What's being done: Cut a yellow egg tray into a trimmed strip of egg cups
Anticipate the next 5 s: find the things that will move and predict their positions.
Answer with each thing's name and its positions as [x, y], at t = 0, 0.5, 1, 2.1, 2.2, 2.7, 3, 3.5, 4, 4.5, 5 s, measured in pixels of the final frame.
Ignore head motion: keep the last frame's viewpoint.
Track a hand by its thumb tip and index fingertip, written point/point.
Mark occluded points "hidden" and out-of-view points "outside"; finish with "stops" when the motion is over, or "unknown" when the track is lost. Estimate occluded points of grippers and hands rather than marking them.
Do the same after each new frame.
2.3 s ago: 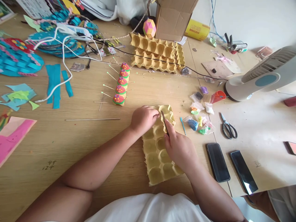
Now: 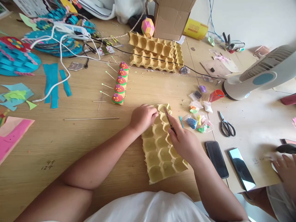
utility knife: [170, 123] [167, 124] [166, 125] [166, 126] [166, 126] [166, 125] [166, 126] [164, 122] stops
right hand: [171, 130]/[169, 116] [169, 133]/[167, 119] [168, 135]/[167, 120] [167, 134]/[167, 120] [167, 135]/[167, 120] [168, 135]/[167, 121] [167, 135]/[166, 120] [165, 131]/[165, 118] stops

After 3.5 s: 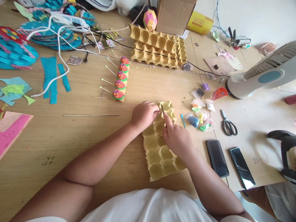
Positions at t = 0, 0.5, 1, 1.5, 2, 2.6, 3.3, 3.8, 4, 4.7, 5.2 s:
utility knife: [166, 120] [166, 121] [167, 123] [167, 122] [168, 127] [168, 126] [168, 126] [166, 121] stops

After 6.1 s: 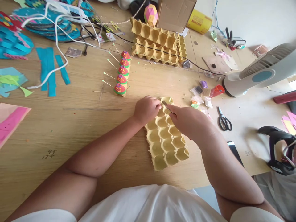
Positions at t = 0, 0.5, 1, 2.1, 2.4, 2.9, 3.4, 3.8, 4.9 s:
utility knife: [172, 111] [170, 110] [170, 110] [170, 116] [170, 117] [168, 114] [167, 114] [167, 114] [167, 118]
right hand: [173, 115]/[168, 106] [171, 112]/[169, 109] [171, 116]/[169, 106] [170, 118]/[173, 119] [170, 119]/[173, 120] [169, 119]/[171, 120] [168, 120]/[171, 120] stops

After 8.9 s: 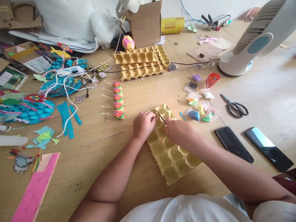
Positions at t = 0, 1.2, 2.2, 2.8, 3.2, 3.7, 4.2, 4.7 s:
utility knife: [165, 122] [167, 125] [172, 129] [170, 128] [168, 127] [166, 125] [167, 125] [165, 123]
right hand: [168, 127]/[171, 125] [169, 127]/[172, 126] [174, 134]/[178, 133] [171, 131]/[175, 130] [169, 132]/[173, 130] [169, 129]/[172, 128] [169, 128]/[171, 126] [169, 128]/[172, 126]

